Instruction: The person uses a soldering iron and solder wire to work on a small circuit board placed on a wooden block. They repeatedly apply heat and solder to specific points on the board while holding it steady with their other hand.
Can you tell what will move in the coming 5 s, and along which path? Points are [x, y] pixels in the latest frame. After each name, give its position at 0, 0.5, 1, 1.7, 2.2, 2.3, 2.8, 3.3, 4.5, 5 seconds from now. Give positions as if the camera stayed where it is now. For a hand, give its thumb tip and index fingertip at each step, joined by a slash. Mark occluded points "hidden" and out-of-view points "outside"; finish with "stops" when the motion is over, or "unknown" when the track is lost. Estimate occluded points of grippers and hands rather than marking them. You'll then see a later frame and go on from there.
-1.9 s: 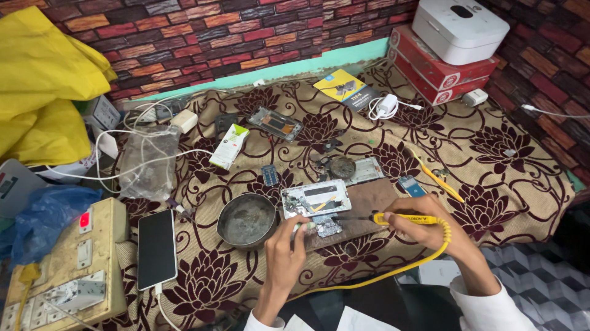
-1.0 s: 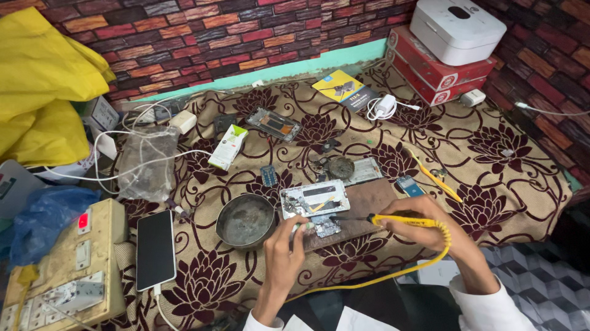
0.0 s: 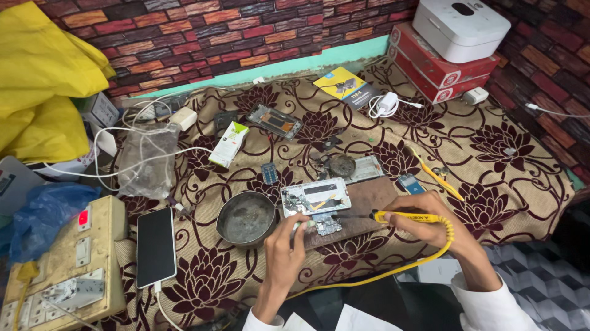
right hand: [388, 220]/[386, 220] [388, 220]/[387, 220] [388, 220]/[384, 219] [391, 223]/[391, 228] [392, 216]/[390, 222] [392, 217]/[391, 223] [393, 217]/[390, 226] [394, 214]/[395, 227] [395, 213]/[396, 226] [393, 213]/[390, 224]

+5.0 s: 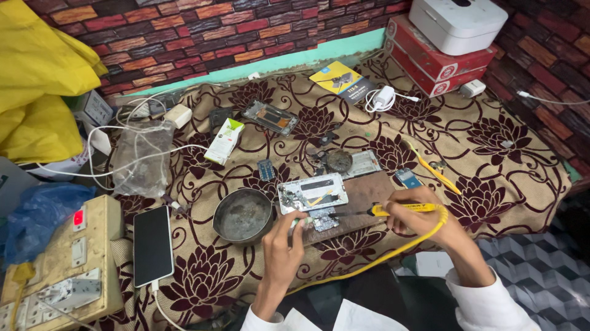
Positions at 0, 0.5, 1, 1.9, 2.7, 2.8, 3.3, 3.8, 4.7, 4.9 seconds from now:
yellow soldering iron: [385, 210] [385, 213] [385, 208] [384, 211] [384, 218] [384, 219] [384, 221] [386, 210] [385, 214] [386, 208]
right hand: [390, 206]/[387, 218] [386, 215]/[386, 223] [390, 202]/[391, 218] [385, 213]/[388, 222] [384, 221]/[382, 224] [382, 222]/[382, 224] [386, 231]/[376, 219] [391, 202]/[391, 220] [385, 215]/[385, 221] [389, 198]/[387, 213]

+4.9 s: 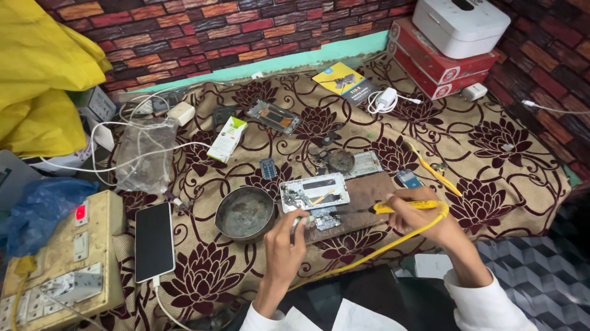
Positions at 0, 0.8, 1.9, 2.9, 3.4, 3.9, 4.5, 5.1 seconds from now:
yellow soldering iron: [386, 208] [380, 210] [386, 210] [387, 204] [376, 182] [385, 195] [387, 217] [388, 211]
right hand: [389, 198]/[387, 213] [381, 209]/[378, 218] [390, 210]/[390, 218] [390, 207]/[391, 214] [375, 177]/[377, 188] [389, 196]/[385, 199] [387, 222]/[384, 221] [390, 211]/[390, 219]

